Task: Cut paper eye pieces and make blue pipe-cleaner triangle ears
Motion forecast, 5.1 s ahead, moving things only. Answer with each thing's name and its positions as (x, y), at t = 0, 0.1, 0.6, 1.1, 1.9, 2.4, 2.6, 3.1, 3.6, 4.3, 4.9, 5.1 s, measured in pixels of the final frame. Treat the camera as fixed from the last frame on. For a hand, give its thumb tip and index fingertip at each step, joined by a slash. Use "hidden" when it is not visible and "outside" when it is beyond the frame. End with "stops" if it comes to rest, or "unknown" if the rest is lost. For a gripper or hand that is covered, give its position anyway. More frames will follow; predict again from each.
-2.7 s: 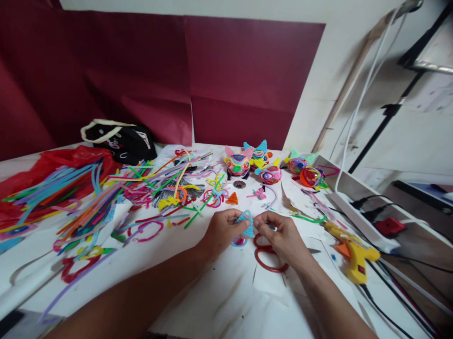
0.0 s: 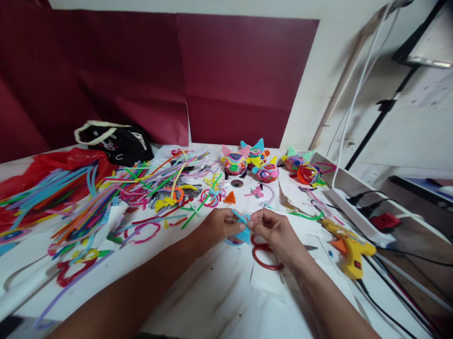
blue pipe-cleaner triangle ear: (243, 227) (242, 227) (242, 230) (242, 230) (244, 234) (243, 238) (243, 237) (244, 232) (243, 232) (243, 227) stops
left hand: (249, 227)/(246, 225) (249, 228)/(244, 222) (247, 218)/(241, 221) (246, 216)/(241, 221) (248, 219)/(242, 222) (247, 221)/(243, 227) (248, 221)/(243, 224) (247, 220)/(246, 222) (246, 222)/(246, 223) (243, 217)/(243, 217) (246, 221)/(245, 219) (245, 221)/(245, 221)

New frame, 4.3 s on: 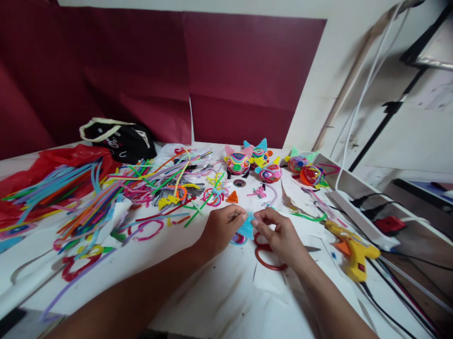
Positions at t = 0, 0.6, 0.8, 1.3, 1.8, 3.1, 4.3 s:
left hand: (247, 216)/(246, 217) (249, 221)/(249, 219) (249, 221)/(248, 221) (252, 220)/(250, 221) (255, 222)/(251, 224) (246, 228)/(248, 231) (246, 223)/(249, 226)
right hand: (254, 220)/(253, 222) (254, 219)/(254, 223) (254, 219)/(255, 226) (256, 220)/(253, 224) (254, 226)/(251, 224) (250, 228)/(254, 232) (249, 222)/(250, 227)

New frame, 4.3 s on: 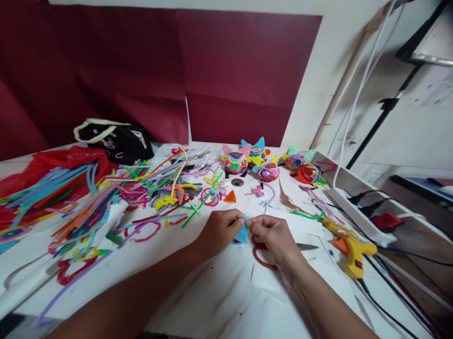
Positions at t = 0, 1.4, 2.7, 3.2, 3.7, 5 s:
blue pipe-cleaner triangle ear: (242, 232) (243, 234) (241, 222) (242, 221) (245, 226) (239, 226)
left hand: (244, 222)/(246, 226) (245, 223)/(236, 233) (245, 213)/(245, 224) (245, 212)/(242, 219) (247, 218)/(242, 228) (241, 213)/(238, 223)
right hand: (246, 222)/(247, 227) (249, 223)/(251, 227) (251, 220)/(247, 210) (253, 215)/(253, 222) (251, 218)/(254, 227) (243, 231)/(255, 239)

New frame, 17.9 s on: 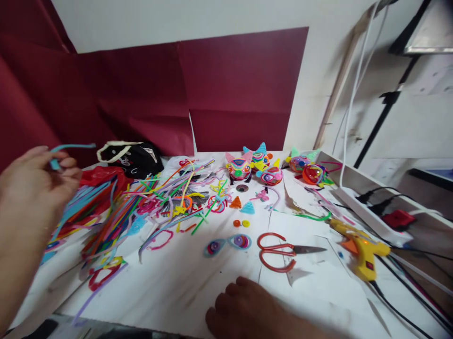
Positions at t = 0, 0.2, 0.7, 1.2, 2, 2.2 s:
long light-blue pipe cleaner: (65, 148) (87, 100) (176, 160) (232, 170) (208, 167) (211, 169)
blue and purple teardrop eye piece: (240, 242) (240, 242) (240, 242) (240, 242) (240, 242) (236, 233)
left hand: (59, 153)/(68, 149) (152, 160)/(151, 153) (259, 207)/(258, 208) (249, 199)/(248, 202) (226, 185)/(225, 188) (226, 184)/(226, 187)
right hand: (216, 328)/(219, 325) (234, 276)/(224, 260) (259, 216)/(254, 213) (253, 223)/(252, 225) (241, 246)/(240, 237) (239, 237)/(239, 229)

